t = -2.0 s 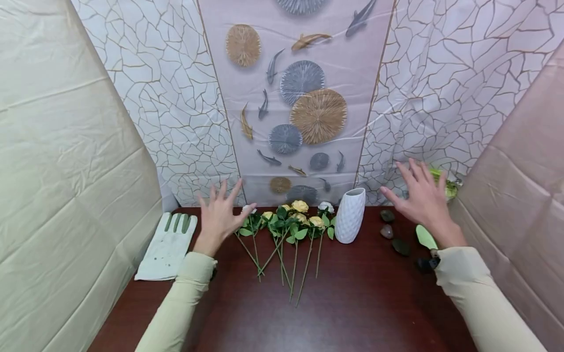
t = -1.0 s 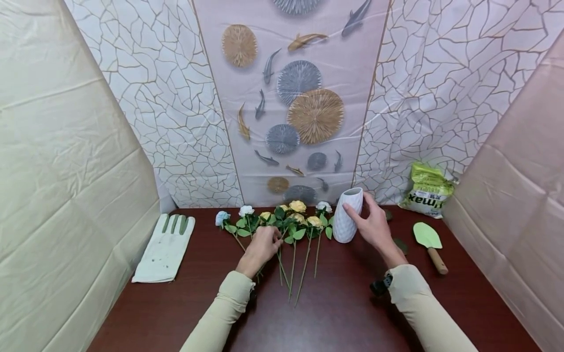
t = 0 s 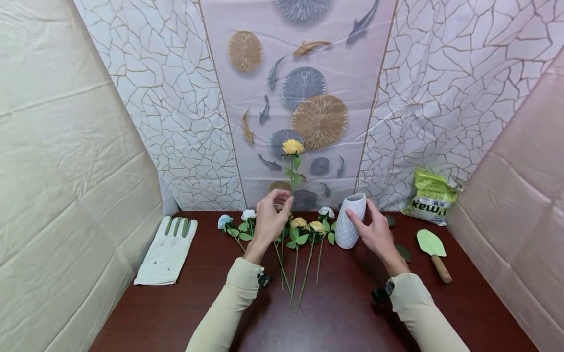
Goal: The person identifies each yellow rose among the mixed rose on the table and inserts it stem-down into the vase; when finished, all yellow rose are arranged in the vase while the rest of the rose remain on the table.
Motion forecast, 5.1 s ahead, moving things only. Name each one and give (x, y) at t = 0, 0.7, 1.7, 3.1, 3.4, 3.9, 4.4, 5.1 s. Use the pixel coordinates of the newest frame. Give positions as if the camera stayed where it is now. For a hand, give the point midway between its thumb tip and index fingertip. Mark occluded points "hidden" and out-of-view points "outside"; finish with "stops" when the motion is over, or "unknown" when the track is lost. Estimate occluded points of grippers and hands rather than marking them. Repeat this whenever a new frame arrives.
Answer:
yellow rose: (293, 149) (301, 122) (348, 141) (355, 183) stops
yellow rose: (299, 224) (299, 224) (299, 224) (299, 224) (299, 224) (299, 225) (297, 212) (292, 166)
left hand: (298, 196) (338, 163) (352, 183) (329, 201) (306, 222) (304, 249) (304, 234) (308, 195)

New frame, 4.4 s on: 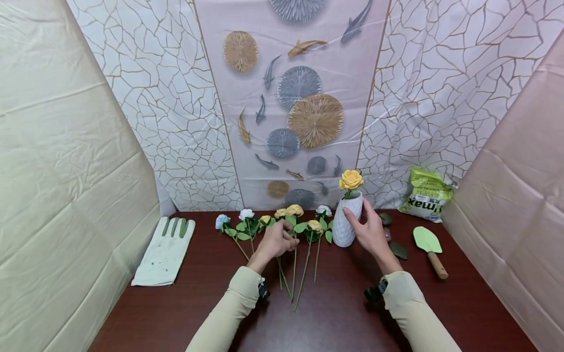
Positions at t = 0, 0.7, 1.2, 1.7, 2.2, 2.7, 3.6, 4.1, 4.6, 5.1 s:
yellow rose: (294, 211) (288, 165) (289, 146) (261, 145) (274, 149) (297, 154) (337, 163) stops
left hand: (301, 233) (304, 194) (309, 180) (300, 170) (310, 174) (325, 180) (344, 198) (327, 206) (314, 239) (316, 249)

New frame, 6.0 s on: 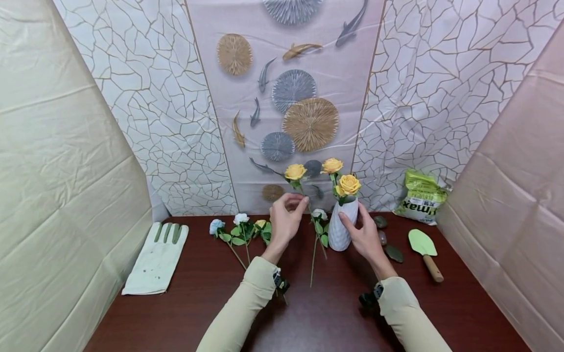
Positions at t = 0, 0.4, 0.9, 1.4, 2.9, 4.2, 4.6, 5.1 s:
yellow rose: (295, 173) (275, 151) (274, 148) (299, 159) (338, 170) stops
left hand: (311, 197) (303, 171) (304, 166) (324, 178) (345, 196) (265, 222) (270, 240) (275, 246)

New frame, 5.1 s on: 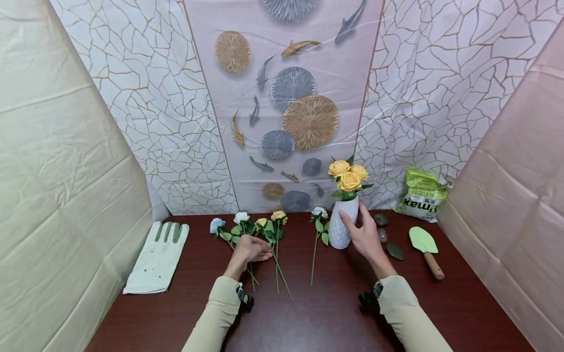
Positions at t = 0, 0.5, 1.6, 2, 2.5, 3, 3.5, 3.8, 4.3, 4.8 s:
yellow rose: (262, 223) (261, 214) (261, 156) (252, 151) (272, 151) (291, 151) (308, 157) (327, 164) (330, 168) (329, 169)
left hand: (275, 245) (277, 235) (291, 180) (288, 168) (304, 170) (318, 173) (330, 179) (340, 188) (342, 194) (318, 200)

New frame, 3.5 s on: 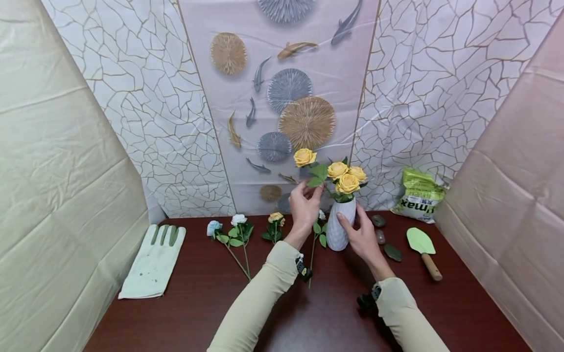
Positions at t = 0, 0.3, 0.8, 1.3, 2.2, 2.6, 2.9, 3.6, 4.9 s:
yellow rose: (305, 158) (324, 166) stops
yellow rose: (276, 218) (276, 218) (276, 218) (276, 218) (277, 219) (282, 208) (279, 185) (260, 152) (305, 168)
left hand: (327, 181) (337, 189) (340, 196) (315, 201) (284, 245) (287, 238) (289, 219) (296, 179) (332, 181)

